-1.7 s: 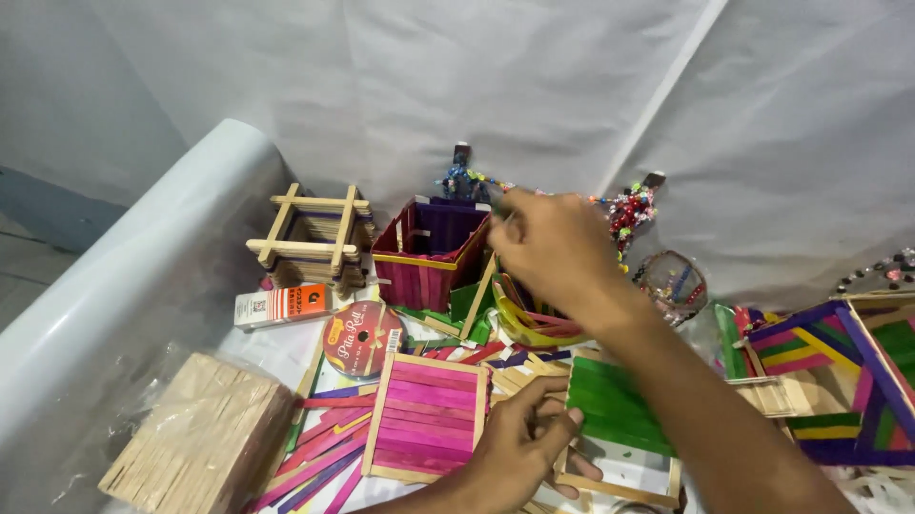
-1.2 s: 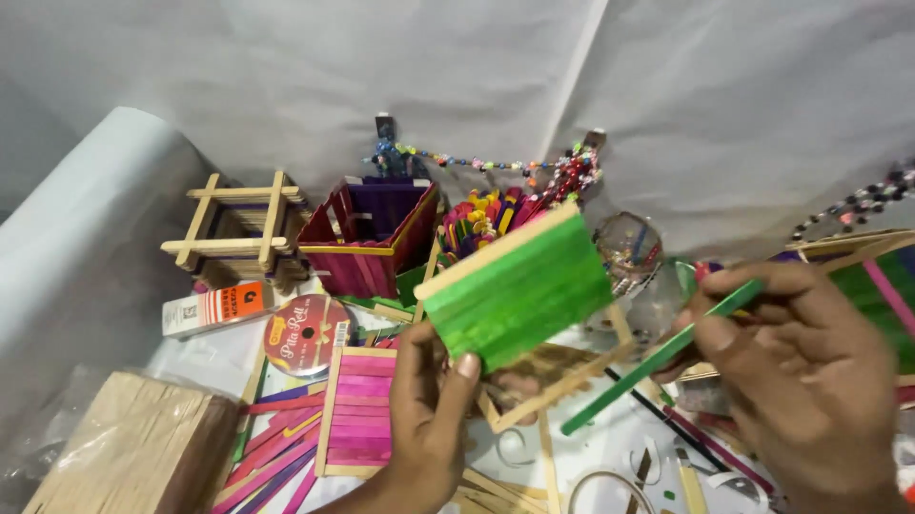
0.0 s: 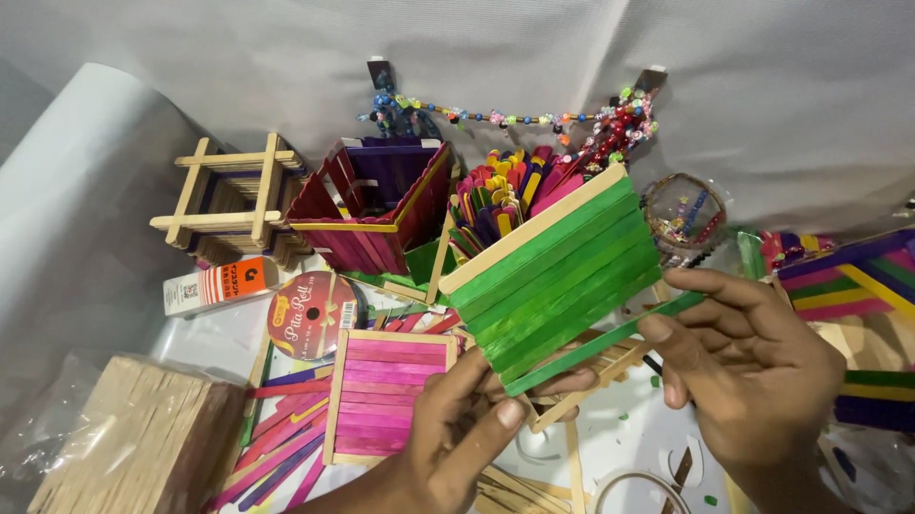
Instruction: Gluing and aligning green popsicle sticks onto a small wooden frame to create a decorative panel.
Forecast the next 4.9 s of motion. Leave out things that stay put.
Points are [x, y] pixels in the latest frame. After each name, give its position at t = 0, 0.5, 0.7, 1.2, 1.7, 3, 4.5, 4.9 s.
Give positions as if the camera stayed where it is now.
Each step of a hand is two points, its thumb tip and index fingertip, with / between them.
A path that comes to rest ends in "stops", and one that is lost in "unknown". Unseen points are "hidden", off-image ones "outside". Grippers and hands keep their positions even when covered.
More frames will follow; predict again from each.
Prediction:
left hand: [518, 404]/[553, 338] [510, 400]/[551, 335] [511, 396]/[550, 338] [493, 380]/[527, 334] [491, 380]/[524, 338] [485, 384]/[519, 328] [511, 373]/[525, 318] [507, 374]/[526, 322]
right hand: [644, 318]/[673, 280] [642, 322]/[674, 287] [638, 321]/[675, 283] [689, 319]/[714, 274] [695, 318]/[709, 297] [694, 321]/[715, 294] [673, 330]/[710, 309] [674, 331]/[708, 308]

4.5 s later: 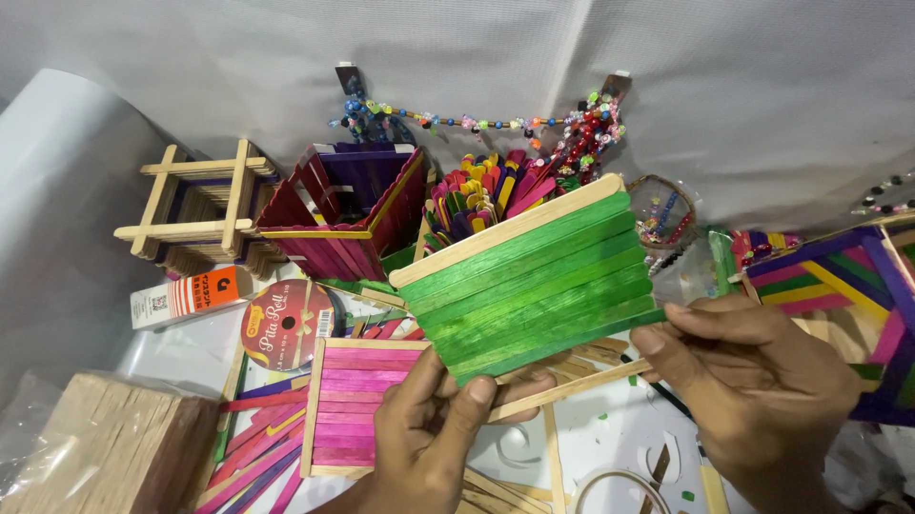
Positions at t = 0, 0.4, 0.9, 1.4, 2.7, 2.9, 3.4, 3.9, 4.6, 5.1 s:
green popsicle stick panel on wooden frame: [535, 297] [533, 297] [532, 298] [530, 299] [546, 300] [548, 301] [550, 292] [552, 320] [658, 407] [661, 422]
green popsicle stick: [568, 344] [566, 345] [565, 345] [563, 345] [571, 354] [575, 355] [576, 343] [578, 364] [667, 442] [661, 455]
left hand: [485, 379]/[499, 323] [481, 379]/[500, 327] [483, 380]/[502, 327] [481, 381]/[499, 328] [478, 402]/[509, 343] [472, 398]/[487, 369] [476, 383]/[493, 393] [505, 381]/[460, 428] [570, 460]/[570, 422] [552, 454]/[553, 444]
right hand: [644, 330]/[679, 309] [646, 331]/[678, 307] [646, 326]/[675, 305] [646, 327]/[674, 310] [659, 326]/[691, 303] [661, 324]/[696, 302] [722, 341]/[704, 315] [664, 326]/[672, 296] [762, 438]/[764, 446] [738, 473]/[762, 462]

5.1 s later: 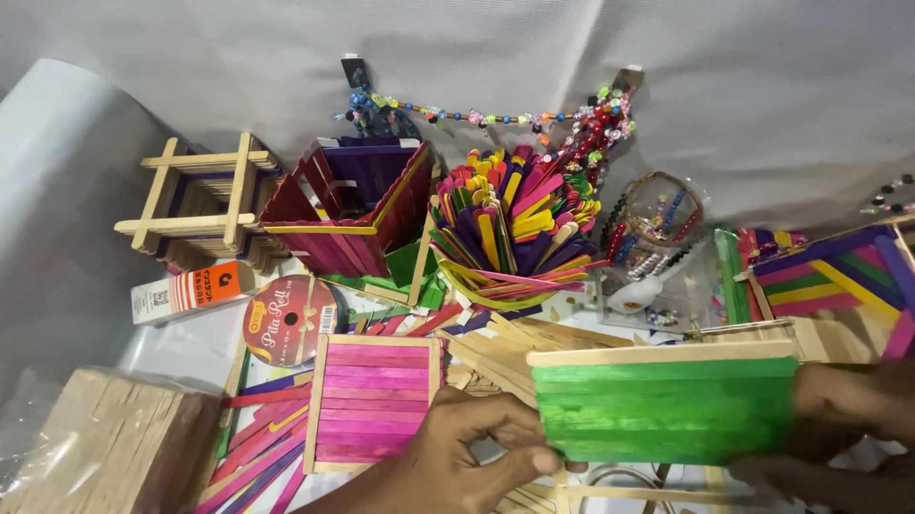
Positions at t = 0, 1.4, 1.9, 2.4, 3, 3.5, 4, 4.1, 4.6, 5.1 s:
green popsicle stick panel on wooden frame: [665, 421] [594, 475] [588, 445] [586, 424] [565, 337] [578, 327] [579, 327] [572, 322] [587, 326] [581, 322]
green popsicle stick: [665, 454] [550, 475] [549, 461] [547, 440] [569, 375] [575, 364] [574, 363] [571, 363] [582, 365] [578, 360]
green popsicle stick: hidden hidden hidden hidden [613, 409] [602, 389] [586, 399] [584, 401] [594, 394] [588, 391]
left hand: [556, 453]/[557, 443] [524, 425]/[528, 439] [516, 402]/[520, 411] [518, 390]/[535, 383] [497, 394]/[496, 331] [490, 393]/[498, 323] [487, 402]/[508, 335] [486, 412]/[496, 345] [491, 405]/[508, 339] [493, 397]/[514, 329]
right hand: [741, 472]/[765, 462] [473, 229]/[482, 207] [464, 222]/[465, 193] [533, 226]/[547, 205] [724, 441]/[700, 396] [703, 386]/[685, 377] [673, 396]/[662, 380] [672, 394]/[663, 379] [691, 373]/[678, 366] [685, 378]/[673, 369]

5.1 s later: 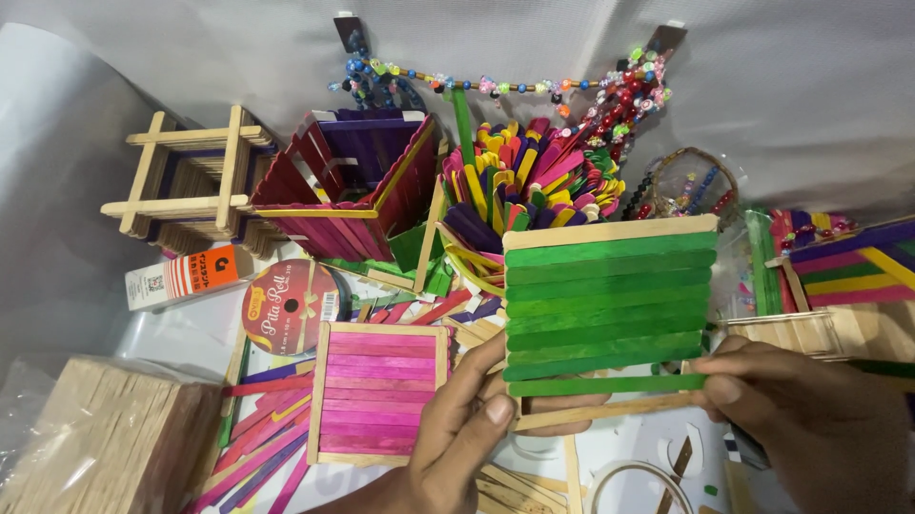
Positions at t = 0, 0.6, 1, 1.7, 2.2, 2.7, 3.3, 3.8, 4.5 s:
green popsicle stick panel on wooden frame: [608, 320] [606, 331] [613, 335] [612, 335] [596, 326] [593, 323] [599, 330] [609, 324] [635, 348]
green popsicle stick: [603, 363] [601, 377] [603, 379] [602, 379] [591, 373] [591, 368] [592, 377] [609, 369] [637, 393]
green popsicle stick: [606, 385] [600, 395] [597, 398] [594, 398] [592, 391] [592, 382] [593, 391] [611, 381] [638, 407]
dark green popsicle stick: [878, 367] [864, 367] [865, 367] [868, 367] [871, 368] [876, 366] [882, 366] [887, 368] [913, 371]
left hand: [508, 403]/[531, 325] [504, 428]/[544, 334] [516, 412]/[532, 340] [516, 411]/[526, 340] [513, 400]/[514, 341] [512, 393]/[517, 338] [516, 394]/[523, 350] [522, 380]/[543, 332] [547, 415]/[562, 365]
right hand: [715, 375]/[701, 365] [701, 386]/[698, 368] [695, 399]/[689, 380] [699, 401]/[690, 382] [692, 405]/[697, 383] [695, 384]/[706, 377] [690, 393]/[718, 369] [706, 386]/[725, 362] [742, 378]/[757, 369]

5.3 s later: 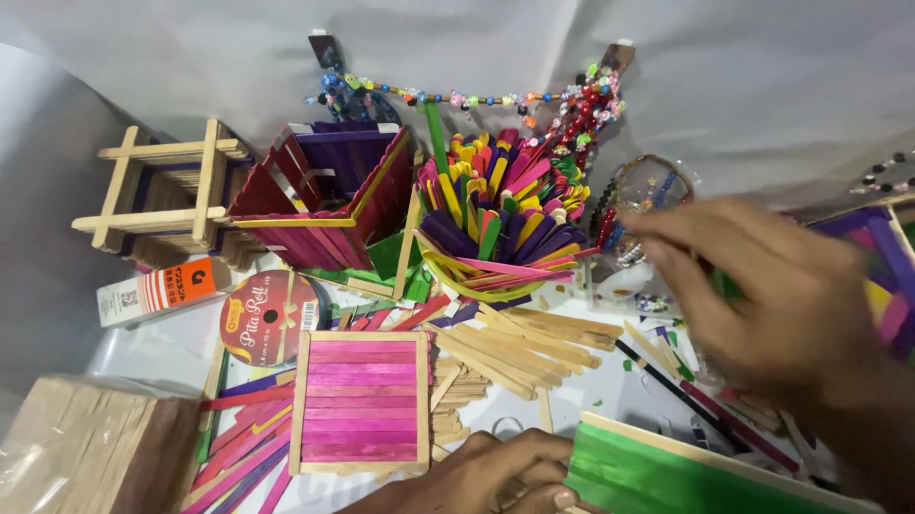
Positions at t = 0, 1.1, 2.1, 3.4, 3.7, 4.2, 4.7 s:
green popsicle stick panel on wooden frame: [701, 490] [660, 461] [648, 451] [596, 425] [579, 419] stops
dark green popsicle stick: [726, 284] hidden [499, 240] [515, 265] stops
green popsicle stick: [436, 138] [436, 138] [436, 138] [646, 268] [527, 406] [537, 409] [515, 389]
left hand: [570, 494]/[586, 455] [543, 480]/[550, 441] [538, 466]/[554, 437] [544, 444]/[555, 384] [550, 435]/[552, 364] [529, 403]/[521, 402] [511, 386]/[518, 382]
right hand: [646, 245]/[627, 225] [581, 189]/[564, 173] [516, 225]/[510, 219] [744, 299]/[719, 253] [635, 413]/[618, 419] [571, 413]/[570, 405] [616, 347]/[613, 333]

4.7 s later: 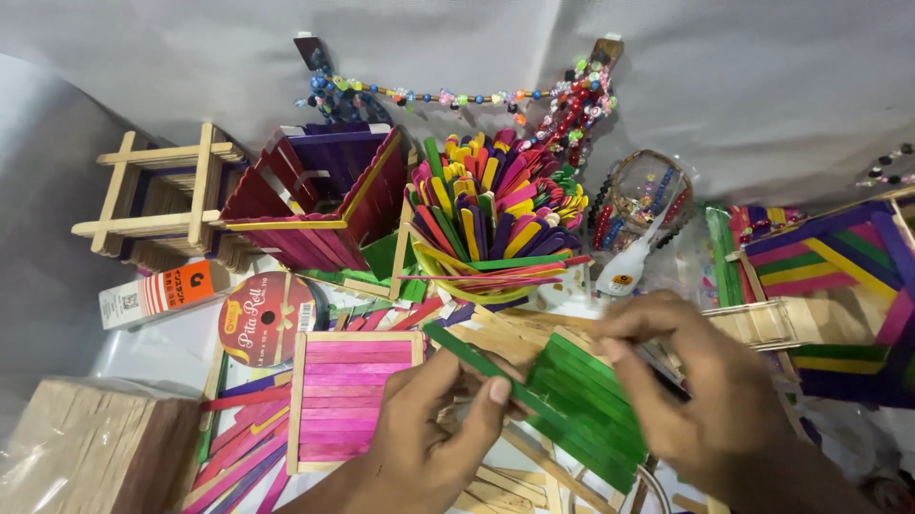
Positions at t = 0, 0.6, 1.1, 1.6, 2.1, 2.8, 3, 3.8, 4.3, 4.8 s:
green popsicle stick: [512, 388] [510, 391] [513, 391] [505, 390] [567, 449] [512, 291] [540, 246] hidden hidden hidden
light green popsicle stick: hidden hidden hidden hidden hidden hidden hidden hidden [493, 221] [595, 203]
left hand: [505, 386]/[513, 382] [518, 402]/[523, 403] [516, 397]/[523, 400] [508, 402]/[500, 414] outside/[512, 496] [470, 339]/[480, 345] [442, 306]/[452, 259] [467, 326]/[466, 301] [469, 331]/[466, 304] [521, 406]/[524, 398]
right hand: [613, 347]/[610, 332] [597, 362]/[598, 371] [542, 405]/[543, 409] [552, 366]/[562, 349] [762, 158]/[766, 187] [527, 277]/[507, 250] [583, 219]/[580, 196] [476, 210]/[458, 180] [501, 197]/[496, 190] [718, 149]/[718, 105]

